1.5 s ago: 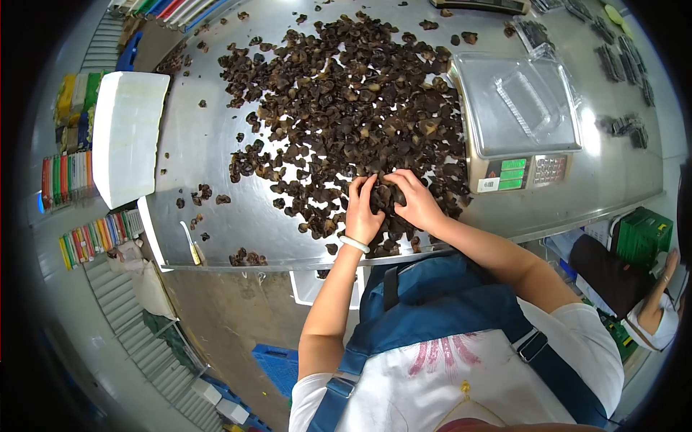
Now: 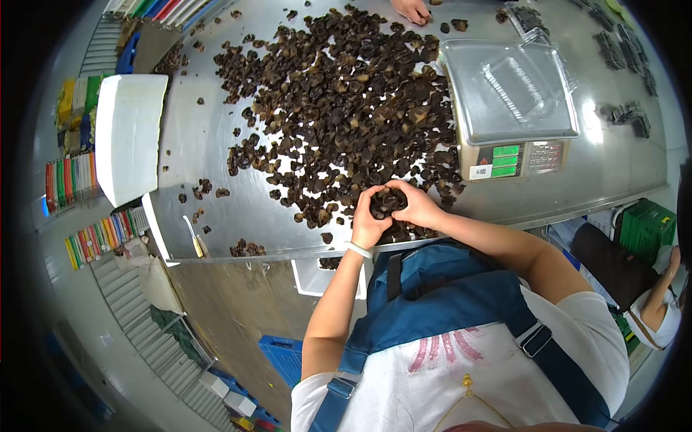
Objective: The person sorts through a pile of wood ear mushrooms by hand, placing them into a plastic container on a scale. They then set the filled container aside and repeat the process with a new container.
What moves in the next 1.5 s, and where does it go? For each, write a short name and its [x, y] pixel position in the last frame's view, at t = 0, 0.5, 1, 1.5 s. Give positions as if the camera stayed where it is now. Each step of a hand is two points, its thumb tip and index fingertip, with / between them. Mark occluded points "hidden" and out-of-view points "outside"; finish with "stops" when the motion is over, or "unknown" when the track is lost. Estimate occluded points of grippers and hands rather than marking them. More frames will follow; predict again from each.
handful of wood ear mushrooms: [387, 202] [553, 89] [576, 43] [576, 43]
left hand: [390, 217]/[381, 187] [507, 110]/[516, 73] [464, 63]/[464, 44] [413, 91]/[420, 79]
right hand: [394, 216]/[387, 186] [512, 111]/[517, 80] [534, 108]/[541, 82] [533, 133]/[527, 117]

